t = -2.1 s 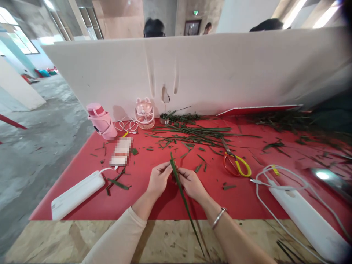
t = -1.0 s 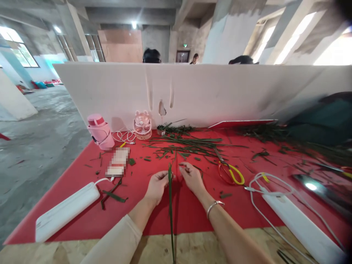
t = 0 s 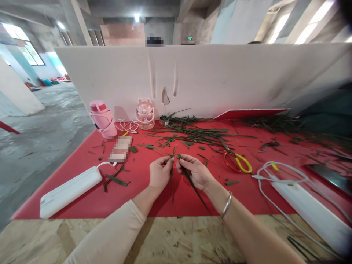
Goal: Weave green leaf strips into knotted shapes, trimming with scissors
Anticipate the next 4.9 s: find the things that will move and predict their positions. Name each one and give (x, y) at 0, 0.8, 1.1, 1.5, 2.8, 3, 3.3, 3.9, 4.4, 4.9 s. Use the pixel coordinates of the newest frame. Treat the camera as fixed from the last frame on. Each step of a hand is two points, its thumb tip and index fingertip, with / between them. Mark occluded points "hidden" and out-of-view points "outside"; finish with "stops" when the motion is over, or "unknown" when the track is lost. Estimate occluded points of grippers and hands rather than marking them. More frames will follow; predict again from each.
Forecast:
right hand: (178, 160)/(175, 162) (175, 162)/(175, 163) (184, 159)/(183, 162) (180, 155)/(177, 149) (178, 161)/(180, 163) (181, 161)/(183, 167) (177, 160)/(174, 153) (176, 158)/(178, 158) (182, 171)/(176, 168) (180, 155)/(177, 155)

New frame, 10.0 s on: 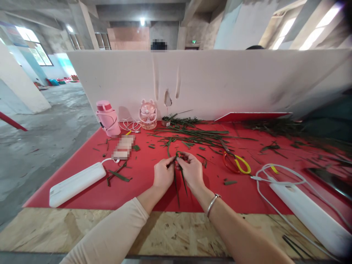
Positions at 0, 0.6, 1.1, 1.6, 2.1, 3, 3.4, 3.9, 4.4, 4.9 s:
left hand: (173, 163)/(177, 157) (172, 162)/(175, 157) (174, 161)/(177, 156) (172, 158)/(171, 151) (172, 158)/(171, 152) (174, 160)/(168, 149) (174, 160)/(170, 155) (176, 161)/(178, 163) (176, 161)/(177, 161) (178, 163)/(180, 163)
right hand: (178, 157)/(181, 154) (177, 158)/(176, 155) (178, 158)/(177, 155) (177, 162)/(177, 146) (178, 166)/(175, 149) (177, 159)/(176, 156) (177, 159)/(176, 158) (179, 159)/(177, 159) (178, 158)/(175, 157) (179, 158)/(180, 161)

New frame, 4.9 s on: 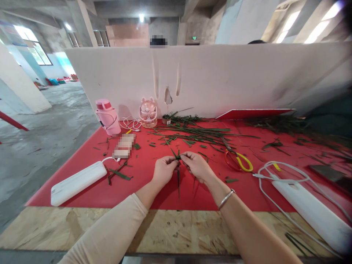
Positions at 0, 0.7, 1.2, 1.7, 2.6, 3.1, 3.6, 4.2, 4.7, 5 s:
right hand: (180, 156)/(180, 159) (178, 157)/(178, 158) (180, 157)/(181, 162) (180, 159)/(178, 159) (180, 151)/(181, 156) (178, 158)/(176, 157) (178, 157)/(176, 158) (176, 157)/(175, 157) (176, 156)/(176, 157) (175, 157)/(173, 157)

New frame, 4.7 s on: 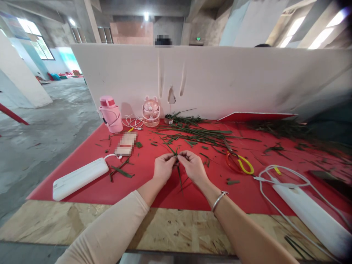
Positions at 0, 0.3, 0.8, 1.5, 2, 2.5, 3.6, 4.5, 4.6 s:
green leaf strip weaving: (176, 155) (176, 156) (176, 156) (176, 158) (175, 157) (182, 164) (180, 159) stops
left hand: (177, 157)/(179, 156) (177, 157)/(179, 156) (177, 156)/(178, 155) (176, 154)/(177, 158) (178, 155)/(179, 160) (186, 163)/(184, 168) (181, 159)/(181, 165) (181, 158)/(182, 152) (181, 158)/(182, 152)
right hand: (179, 155)/(178, 156) (178, 156)/(175, 157) (180, 157)/(175, 156) (180, 160)/(177, 160) (181, 160)/(178, 160) (193, 151)/(188, 146) (182, 157)/(181, 156) (183, 154)/(182, 156) (183, 154)/(182, 155)

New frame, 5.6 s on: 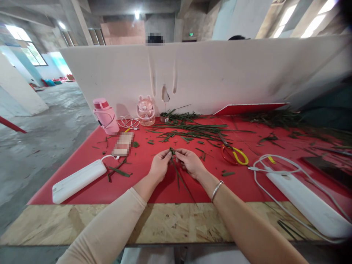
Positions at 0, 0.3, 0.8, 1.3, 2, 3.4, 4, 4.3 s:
green leaf strip weaving: (173, 155) (174, 155) (175, 155) (175, 156) (173, 156) (178, 161) (173, 156) (174, 157)
left hand: (174, 152)/(174, 150) (174, 153)/(173, 147) (175, 153)/(174, 146) (176, 154)/(177, 151) (175, 153)/(173, 150) (182, 158)/(183, 160) (175, 153)/(175, 149) (176, 154)/(176, 150)
right hand: (174, 153)/(174, 154) (175, 155)/(175, 153) (175, 158)/(175, 155) (180, 158)/(174, 151) (175, 153)/(175, 153) (178, 150)/(178, 153) (175, 153)/(175, 157) (176, 152)/(176, 156)

